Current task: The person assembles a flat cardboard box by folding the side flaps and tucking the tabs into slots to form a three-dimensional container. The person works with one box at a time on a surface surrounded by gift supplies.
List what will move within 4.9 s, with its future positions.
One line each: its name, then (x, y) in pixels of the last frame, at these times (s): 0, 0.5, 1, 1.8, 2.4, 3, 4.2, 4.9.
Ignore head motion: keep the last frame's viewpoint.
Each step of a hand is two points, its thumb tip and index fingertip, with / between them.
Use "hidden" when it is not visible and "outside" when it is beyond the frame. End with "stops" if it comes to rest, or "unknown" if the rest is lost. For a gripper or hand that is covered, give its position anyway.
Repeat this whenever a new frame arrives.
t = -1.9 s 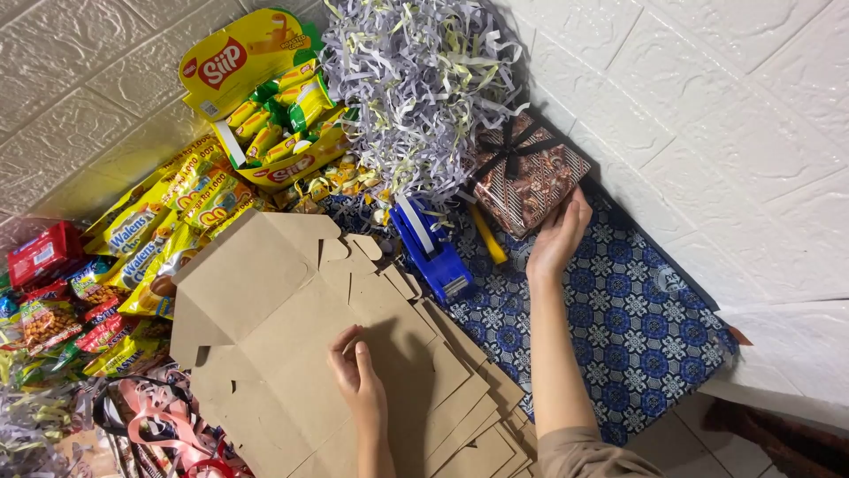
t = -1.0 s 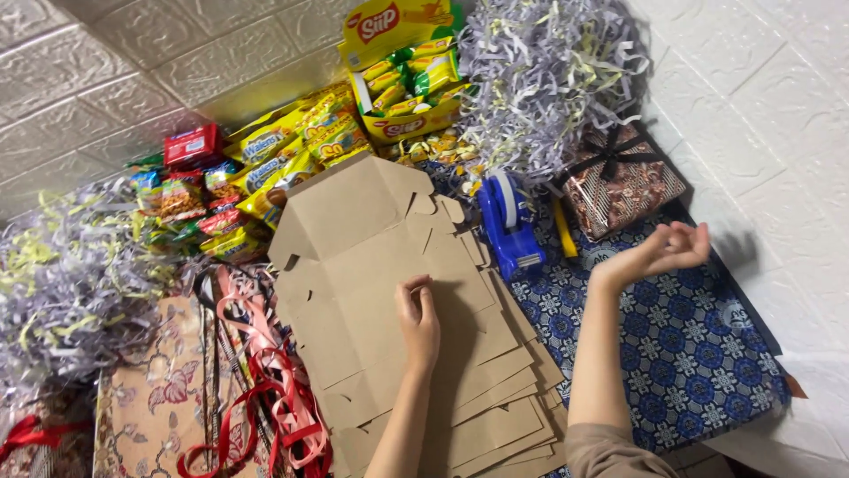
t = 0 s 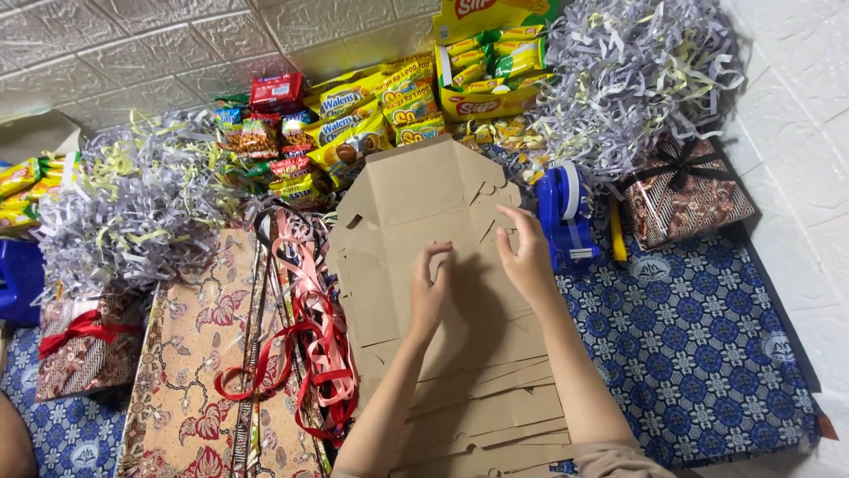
left hand: (444, 266)/(451, 250) (436, 251)/(426, 224) (437, 249)/(426, 220) (409, 234)/(388, 220) (432, 238)/(408, 218) (439, 238)/(419, 209) (438, 240)/(431, 207) (436, 238)/(429, 206)
right hand: (502, 229)/(498, 206) (495, 198)/(498, 165) (441, 223)/(453, 187) (440, 223)/(453, 190) (440, 223)/(453, 190) (441, 224)/(452, 190) (467, 232)/(467, 205) (489, 233)/(502, 203)

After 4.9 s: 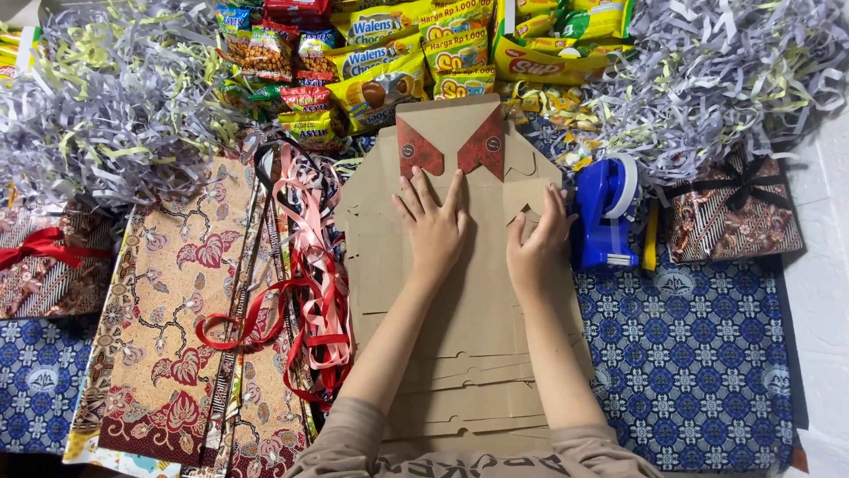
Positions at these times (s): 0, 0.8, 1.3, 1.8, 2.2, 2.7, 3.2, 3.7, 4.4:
left hand: (459, 209)/(460, 172) (456, 209)/(460, 172) (458, 208)/(460, 173) (459, 207)/(461, 172) (460, 209)/(460, 172) (459, 208)/(457, 171) (452, 206)/(431, 173) (360, 220)/(348, 201) (405, 205)/(410, 188)
right hand: (522, 216)/(547, 187) (469, 221)/(473, 191) (464, 223)/(471, 192) (474, 221)/(472, 192) (481, 182)/(489, 148) (468, 181)/(477, 150) (453, 202)/(438, 172) (465, 195)/(439, 172) (466, 197)/(440, 173)

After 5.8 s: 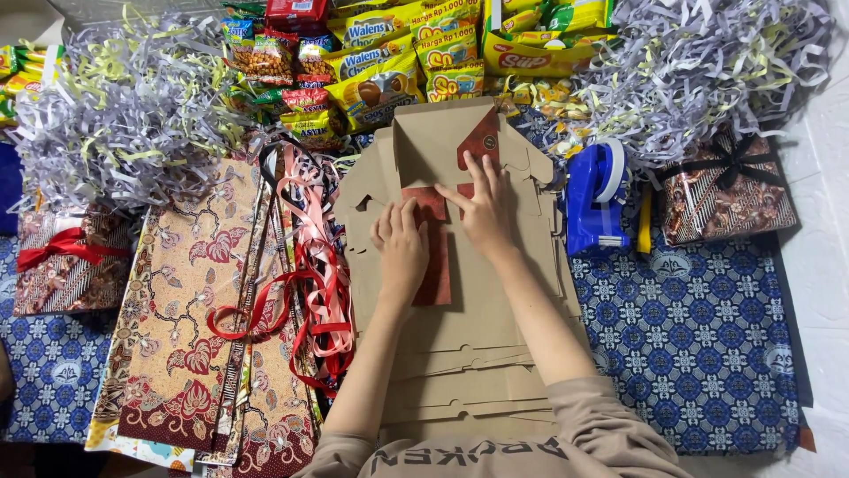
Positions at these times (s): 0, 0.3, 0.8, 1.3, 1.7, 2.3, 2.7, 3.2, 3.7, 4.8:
left hand: (424, 227)/(414, 203) (414, 218)/(399, 200) (360, 202)/(369, 189) (397, 213)/(412, 200) (360, 247)/(363, 231) (448, 243)/(464, 218) (449, 223)/(433, 191) (454, 224)/(433, 190) (453, 224)/(434, 190) (451, 223)/(440, 188)
right hand: (461, 197)/(435, 189) (463, 197)/(435, 190) (467, 197)/(436, 190) (468, 198)/(435, 189) (466, 197)/(438, 189) (466, 202)/(437, 190) (468, 198)/(439, 187) (530, 208)/(514, 181) (543, 265)/(543, 232) (461, 221)/(474, 191)

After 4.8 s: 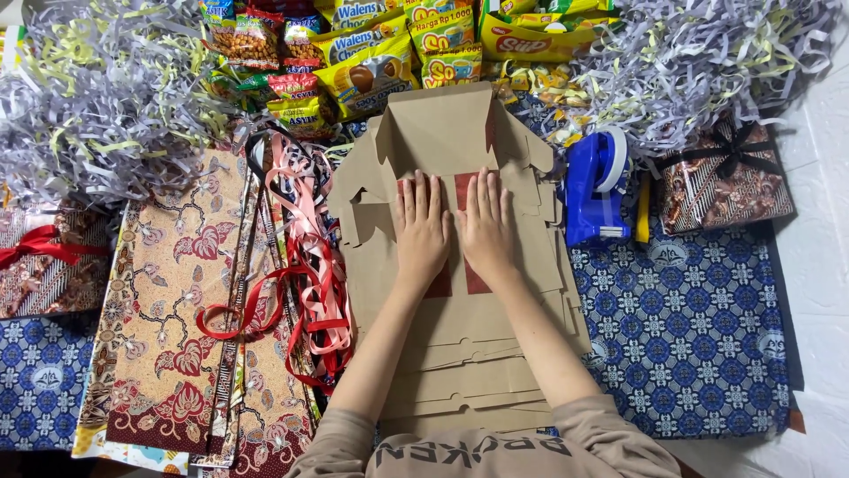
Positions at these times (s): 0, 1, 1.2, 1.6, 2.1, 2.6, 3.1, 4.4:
left hand: (447, 213)/(436, 177) (452, 215)/(456, 183) stops
right hand: (457, 211)/(471, 179) (459, 211)/(471, 179) (459, 212)/(471, 180) (461, 219)/(469, 187) (461, 226)/(468, 194) (461, 226)/(467, 194) (460, 226)/(466, 194) (461, 243)/(463, 212)

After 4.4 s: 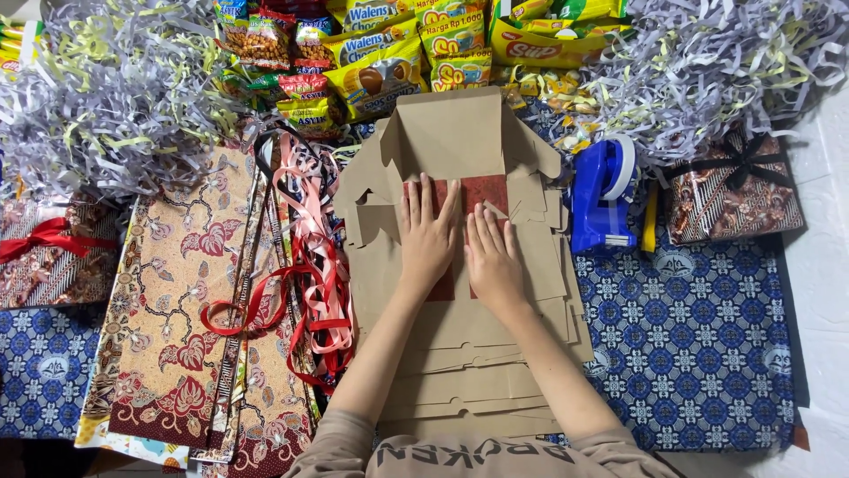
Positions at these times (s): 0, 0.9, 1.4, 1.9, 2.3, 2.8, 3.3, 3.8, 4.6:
brown cardboard box blank with red printed flaps: (456, 210) (459, 189) (461, 188) (463, 189) (464, 189) (464, 189) (463, 191) (462, 195) (460, 198)
left hand: (456, 218)/(458, 182) (451, 222)/(436, 187) (453, 222)/(437, 187) (453, 223)/(437, 188) (453, 223)/(437, 188) (454, 222)/(438, 188) (437, 219)/(438, 187) (377, 280)/(387, 263) (388, 255)/(418, 237)
right hand: (465, 246)/(468, 215) (471, 219)/(473, 190) (501, 239)/(491, 218) (568, 271)/(560, 255) (539, 258)/(531, 243) (464, 267)/(476, 227) (449, 275)/(449, 240) stops

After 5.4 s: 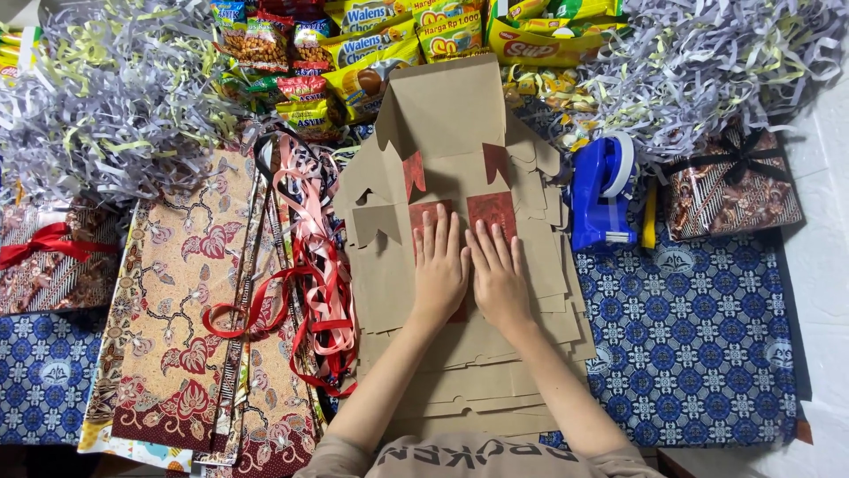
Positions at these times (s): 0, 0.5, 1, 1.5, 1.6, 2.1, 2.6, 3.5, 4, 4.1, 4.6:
left hand: (467, 248)/(456, 216) (467, 255)/(473, 219) stops
right hand: (479, 267)/(465, 233) (477, 261)/(471, 234) (478, 261)/(471, 233) (478, 261)/(471, 233) (478, 261)/(471, 233) (478, 262)/(472, 233) (478, 259)/(479, 228) (483, 223)/(488, 193) (483, 236)/(491, 206) (484, 242)/(490, 212) (481, 266)/(487, 236)

